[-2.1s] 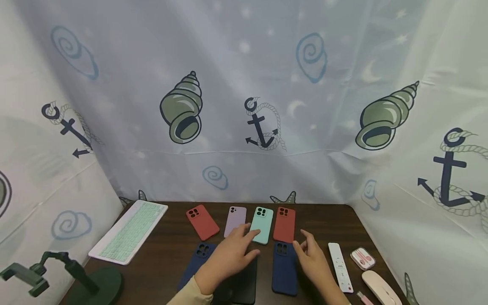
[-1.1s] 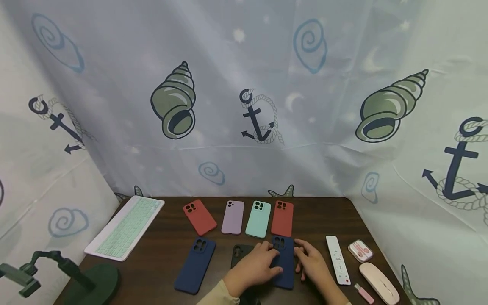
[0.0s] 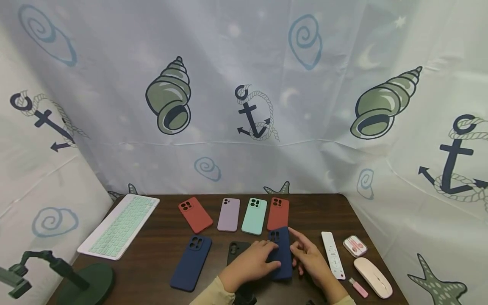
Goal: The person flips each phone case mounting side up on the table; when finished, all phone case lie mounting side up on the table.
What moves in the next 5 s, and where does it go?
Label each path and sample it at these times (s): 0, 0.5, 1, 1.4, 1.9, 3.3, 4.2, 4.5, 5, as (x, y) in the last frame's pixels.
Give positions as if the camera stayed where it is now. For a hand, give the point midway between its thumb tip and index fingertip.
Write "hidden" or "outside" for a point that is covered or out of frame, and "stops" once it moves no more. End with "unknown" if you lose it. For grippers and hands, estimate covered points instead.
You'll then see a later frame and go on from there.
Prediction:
left hand: (274, 255) (277, 245) (275, 245) (270, 246) (269, 254) (229, 243) (230, 251) (231, 249) (237, 249)
right hand: (283, 237) (278, 240) (277, 244) (280, 245) (283, 242) (244, 239) (243, 243) (244, 241) (246, 238)

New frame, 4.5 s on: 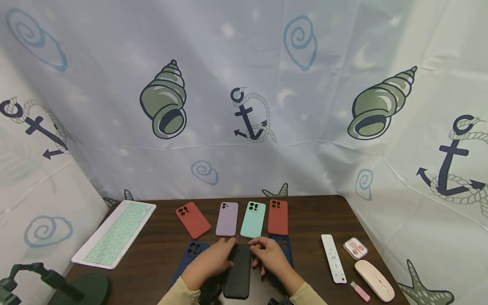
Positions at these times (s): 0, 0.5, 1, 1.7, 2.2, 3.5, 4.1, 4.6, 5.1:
black phone case: (238, 271) (239, 268) (238, 269) (239, 267) (238, 269) (229, 266) (233, 267) (234, 264) (237, 261)
left hand: (230, 254) (236, 253) (237, 251) (244, 248) (241, 248) (224, 247) (223, 252) (224, 249) (219, 246)

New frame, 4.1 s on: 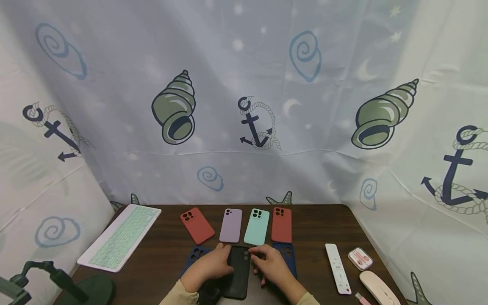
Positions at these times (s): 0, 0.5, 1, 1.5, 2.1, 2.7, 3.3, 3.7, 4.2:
navy blue phone case: (191, 262) (191, 262) (191, 262) (191, 262) (194, 276) (195, 276) (193, 276) (194, 274) (199, 271)
left hand: (226, 257) (227, 255) (223, 251) (187, 252) (185, 258) (188, 259) (189, 260) (191, 257) (198, 256)
right hand: (243, 254) (244, 254) (240, 248) (212, 256) (206, 259) (207, 257) (206, 258) (204, 262) (205, 263)

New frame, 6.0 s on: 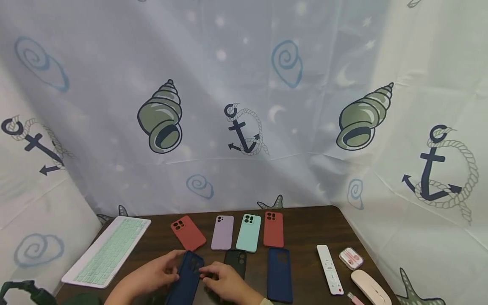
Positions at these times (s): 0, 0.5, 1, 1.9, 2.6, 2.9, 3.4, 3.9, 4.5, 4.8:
left hand: (177, 264) (173, 269) (173, 272) (179, 242) (183, 236) (183, 239) (185, 239) (185, 237) (188, 232) (186, 229)
right hand: (195, 275) (195, 274) (196, 273) (200, 238) (197, 230) (198, 233) (197, 233) (195, 233) stops

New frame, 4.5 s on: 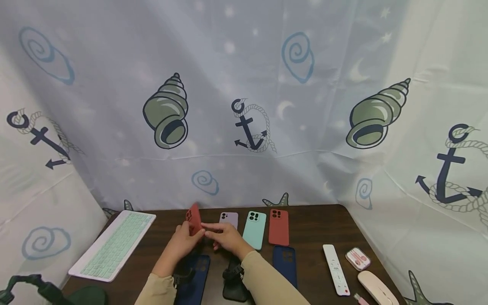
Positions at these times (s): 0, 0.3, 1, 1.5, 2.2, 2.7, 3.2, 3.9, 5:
left hand: (193, 229) (191, 226) (185, 227) (182, 229) (183, 239) (204, 226) (214, 233) (218, 238) (220, 237)
right hand: (198, 229) (199, 229) (200, 232) (200, 234) (200, 233) (207, 221) (229, 226) (229, 232) (228, 226)

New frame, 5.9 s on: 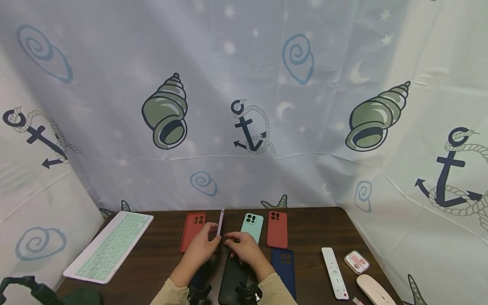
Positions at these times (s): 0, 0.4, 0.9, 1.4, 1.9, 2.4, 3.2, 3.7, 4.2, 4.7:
left hand: (213, 230) (208, 229) (208, 232) (207, 237) (207, 240) (212, 234) (240, 229) (241, 237) stops
right hand: (218, 238) (217, 240) (218, 241) (218, 240) (219, 239) (222, 233) (255, 225) (252, 232) (252, 230) (253, 224)

